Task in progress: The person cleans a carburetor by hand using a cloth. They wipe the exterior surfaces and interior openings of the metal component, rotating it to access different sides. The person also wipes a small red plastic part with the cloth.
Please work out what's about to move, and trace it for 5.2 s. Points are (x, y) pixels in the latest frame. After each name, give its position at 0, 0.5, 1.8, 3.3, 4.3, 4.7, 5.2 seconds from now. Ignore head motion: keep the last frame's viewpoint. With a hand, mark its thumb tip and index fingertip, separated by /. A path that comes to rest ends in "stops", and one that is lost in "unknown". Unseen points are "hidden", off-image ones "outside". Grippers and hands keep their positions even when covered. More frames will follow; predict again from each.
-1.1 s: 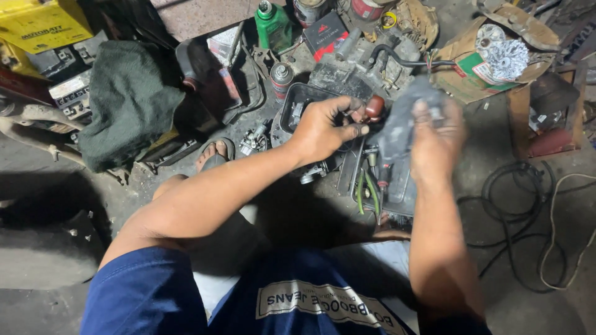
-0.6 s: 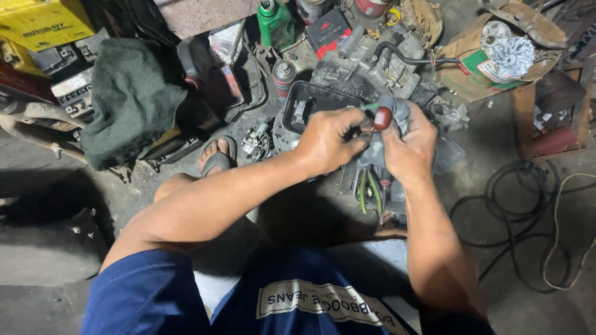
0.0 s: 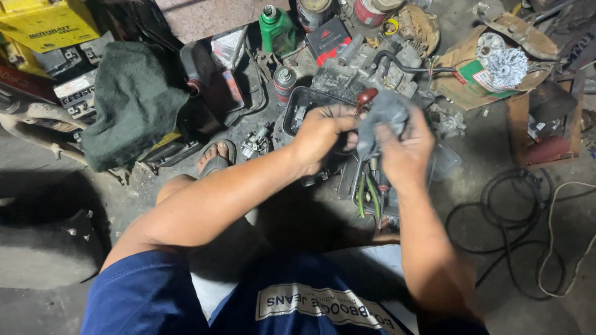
red plastic carburetor float: (365, 100) (374, 116) (361, 122) (367, 139) (362, 139) (365, 125) (362, 131)
gray wiping cloth: (384, 121) (387, 137) (391, 133) (390, 137) (384, 142) (395, 142) (378, 147)
left hand: (362, 119)/(362, 119) (365, 122)/(366, 131) (371, 140)/(361, 108) (362, 152)/(370, 114) (363, 153)/(373, 116) (366, 148)/(359, 106) (357, 148)/(364, 111)
right hand: (381, 120)/(391, 103) (394, 114)/(385, 120) (389, 124)/(387, 125) (384, 131)/(387, 125) (386, 122)/(386, 135) (406, 116)/(404, 117) (383, 135)/(384, 125)

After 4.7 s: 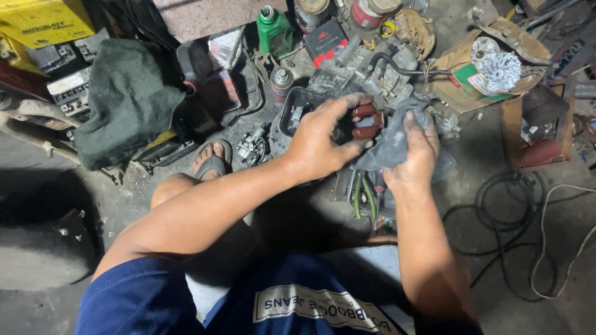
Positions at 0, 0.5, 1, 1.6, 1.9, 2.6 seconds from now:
red plastic carburetor float: (366, 122) (362, 128) (367, 137) (364, 132) (360, 127) (351, 106)
gray wiping cloth: (395, 140) (378, 145) (381, 150) (382, 144) (381, 140) (377, 137)
left hand: (366, 145)/(359, 103) (357, 146)/(365, 108) (356, 148)/(376, 111) (350, 147)/(368, 102) (348, 144)/(363, 100) (342, 133)/(345, 83)
right hand: (406, 114)/(405, 114) (384, 133)/(384, 123) (375, 130)/(383, 140) (379, 131)/(380, 125) (377, 129)/(378, 120) (391, 111)/(394, 123)

